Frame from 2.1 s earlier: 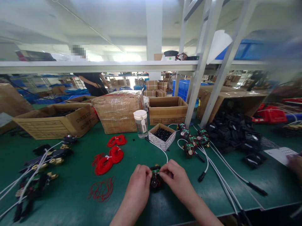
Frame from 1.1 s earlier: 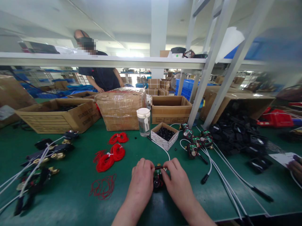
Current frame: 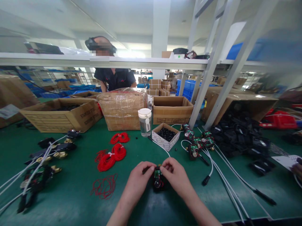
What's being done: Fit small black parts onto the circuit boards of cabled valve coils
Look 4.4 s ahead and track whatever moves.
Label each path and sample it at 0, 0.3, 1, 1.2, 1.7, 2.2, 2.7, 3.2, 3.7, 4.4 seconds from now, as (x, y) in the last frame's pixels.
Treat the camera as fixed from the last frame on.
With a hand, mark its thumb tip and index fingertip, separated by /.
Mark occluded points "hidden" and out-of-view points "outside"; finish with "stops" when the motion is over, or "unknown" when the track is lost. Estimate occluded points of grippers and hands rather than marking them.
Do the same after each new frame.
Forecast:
left hand: (154, 168)/(157, 169) (154, 168)/(156, 169) (153, 173)/(157, 167) (153, 178)/(156, 167) (154, 186)/(155, 167) (155, 188)/(156, 167) (156, 189)/(157, 168) (155, 189)/(157, 167) (155, 187)/(157, 167) (156, 190)/(156, 167)
right hand: (162, 168)/(162, 169) (162, 166)/(163, 169) (164, 171)/(162, 169) (165, 172)/(162, 169) (169, 185)/(162, 168) (163, 188)/(161, 168) (166, 188)/(162, 168) (168, 183)/(163, 168) (166, 188)/(162, 168) (166, 190)/(162, 168)

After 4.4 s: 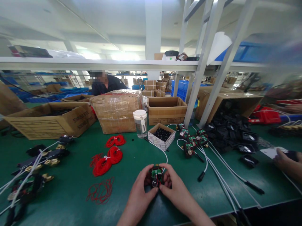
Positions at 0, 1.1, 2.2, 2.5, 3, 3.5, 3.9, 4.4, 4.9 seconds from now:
left hand: (154, 190)/(153, 167) (156, 185)/(153, 168) (152, 183)/(153, 166) (153, 169)/(155, 168) (150, 178)/(153, 166) (151, 185)/(153, 166) (152, 188)/(154, 167) (157, 186)/(153, 167) (156, 186)/(153, 167)
right hand: (163, 189)/(159, 168) (165, 187)/(159, 168) (163, 175)/(159, 168) (161, 169)/(159, 169) (165, 179)/(158, 168) (166, 186)/(158, 168) (166, 187)/(159, 168) stops

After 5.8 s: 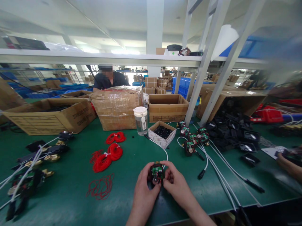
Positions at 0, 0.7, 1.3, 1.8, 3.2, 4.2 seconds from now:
small black part: hidden hidden hidden (160, 129) (168, 178) (159, 175)
left hand: (157, 183)/(153, 165) (154, 187)/(151, 163) (150, 178)/(149, 165) (147, 186)/(149, 164) (155, 184)/(154, 164) (154, 185)/(155, 165)
right hand: (164, 183)/(159, 165) (166, 181)/(161, 165) (166, 131)/(165, 131) (160, 129)/(161, 129) (170, 180)/(170, 177) (160, 177)/(161, 180)

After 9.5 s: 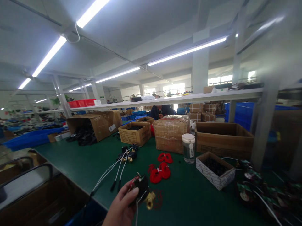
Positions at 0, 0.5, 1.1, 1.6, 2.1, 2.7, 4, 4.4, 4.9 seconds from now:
valve coil with green circuit board and white cable: (141, 188) (193, 193) (196, 205) (206, 206) stops
thin red wire: hidden hidden hidden hidden hidden (159, 195) (160, 196) (158, 190) (159, 180)
left hand: (137, 187)/(138, 178) (201, 202)/(189, 186) (196, 217)/(191, 194) (206, 219)/(203, 191) (153, 192)/(153, 192) (157, 190)/(156, 197) (156, 198)/(158, 203) (155, 181)/(155, 184) (156, 172)/(154, 174)

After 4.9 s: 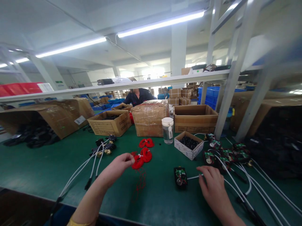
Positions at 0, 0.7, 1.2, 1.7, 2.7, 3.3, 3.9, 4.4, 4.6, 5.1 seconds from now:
thin red wire: (139, 168) (142, 167) (162, 169) (170, 169) (178, 170) (181, 177) (183, 175) (181, 170) stops
left hand: (135, 161)/(133, 164) (138, 167)/(136, 169) (161, 169)/(161, 170) (168, 172)/(169, 173) (171, 166)/(175, 170) (182, 185)/(180, 179) (179, 177)/(182, 176) (177, 171)/(179, 170) stops
right hand: (201, 176)/(197, 170) (155, 167)/(151, 163) (165, 170)/(166, 169) (175, 169)/(174, 169) (179, 167)/(180, 168) (186, 177)/(185, 177) (189, 176)/(188, 176) (187, 171)/(186, 172) (186, 170)/(185, 172) (185, 169)/(184, 172)

